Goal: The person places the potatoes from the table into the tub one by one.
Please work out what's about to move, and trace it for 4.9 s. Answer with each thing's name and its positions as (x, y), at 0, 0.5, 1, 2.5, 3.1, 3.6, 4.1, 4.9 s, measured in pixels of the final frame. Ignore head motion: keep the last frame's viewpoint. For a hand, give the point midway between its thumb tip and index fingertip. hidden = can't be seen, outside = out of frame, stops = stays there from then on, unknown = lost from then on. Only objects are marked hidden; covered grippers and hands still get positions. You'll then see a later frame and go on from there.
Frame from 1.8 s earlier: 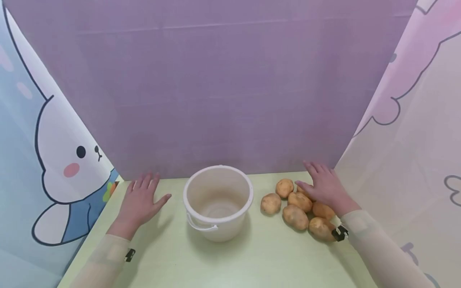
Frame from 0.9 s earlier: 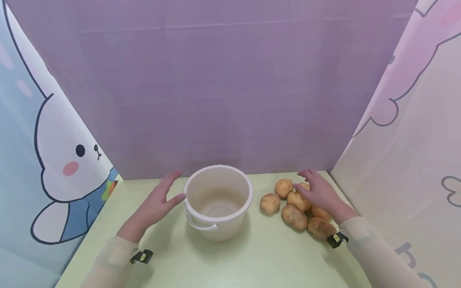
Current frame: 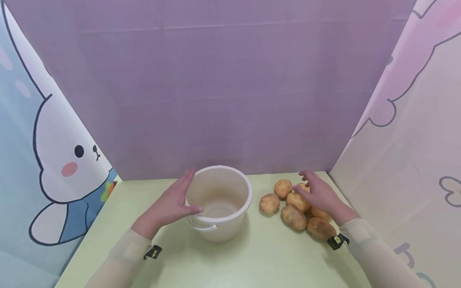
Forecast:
yellow-brown potato: (321, 213) (321, 213) (321, 213) (321, 207) (322, 206) (323, 201) (314, 194) (286, 184)
right hand: (296, 182) (299, 183) (308, 193) (316, 204) (316, 205) (316, 201) (306, 193) (279, 184)

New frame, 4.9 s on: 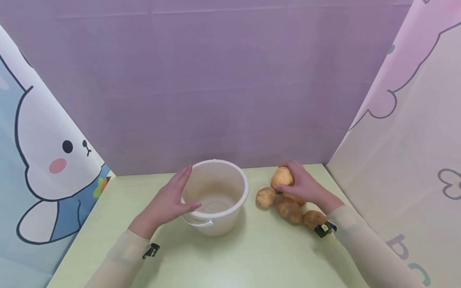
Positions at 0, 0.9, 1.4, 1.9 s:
yellow-brown potato: (283, 178) (247, 169) (229, 172) (216, 175)
right hand: (276, 179) (239, 173) (221, 175) (207, 177)

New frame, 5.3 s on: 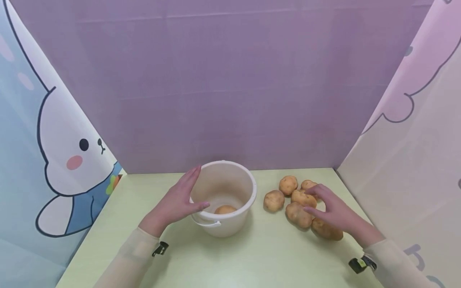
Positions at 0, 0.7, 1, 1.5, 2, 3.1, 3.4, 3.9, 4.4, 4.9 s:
long yellow-brown potato: (327, 229) (327, 229) (327, 229) (324, 225) (323, 225) (319, 206) (311, 196) (290, 184) (274, 171) (261, 167)
right hand: (304, 203) (313, 213) (314, 217) (313, 223) (312, 225) (308, 206) (299, 198) (281, 188) (264, 177) (251, 173)

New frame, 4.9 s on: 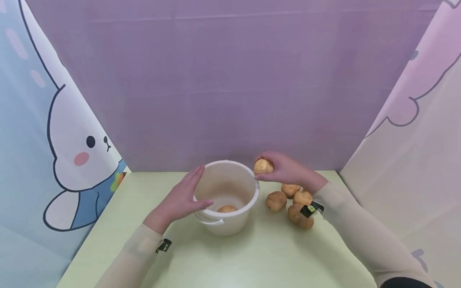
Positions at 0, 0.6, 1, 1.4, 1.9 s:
long yellow-brown potato: (264, 168) (245, 169) (232, 172) (226, 176) (223, 180)
right hand: (254, 173) (235, 174) (223, 178) (217, 182) (214, 184)

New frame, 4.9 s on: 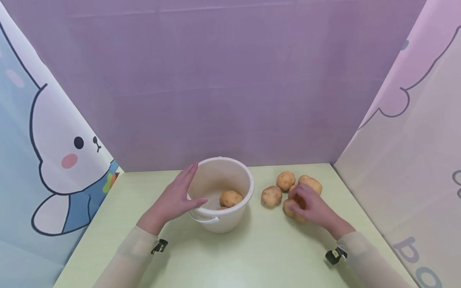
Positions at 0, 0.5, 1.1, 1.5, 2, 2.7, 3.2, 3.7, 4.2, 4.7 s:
potato with gray patches: (295, 210) (293, 209) (292, 210) (292, 210) (292, 209) (291, 201) (287, 193) (281, 183) (271, 170) (255, 163)
right hand: (288, 203) (285, 208) (283, 211) (284, 212) (284, 209) (283, 200) (278, 193) (272, 182) (260, 171) (245, 164)

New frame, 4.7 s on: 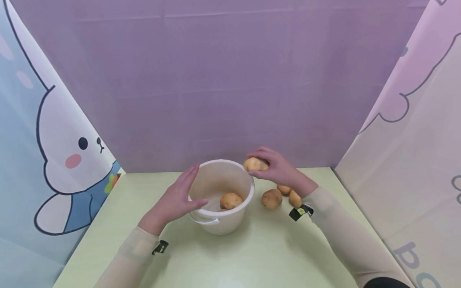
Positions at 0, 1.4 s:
potato with gray patches: (256, 166) (221, 168)
right hand: (246, 166) (212, 170)

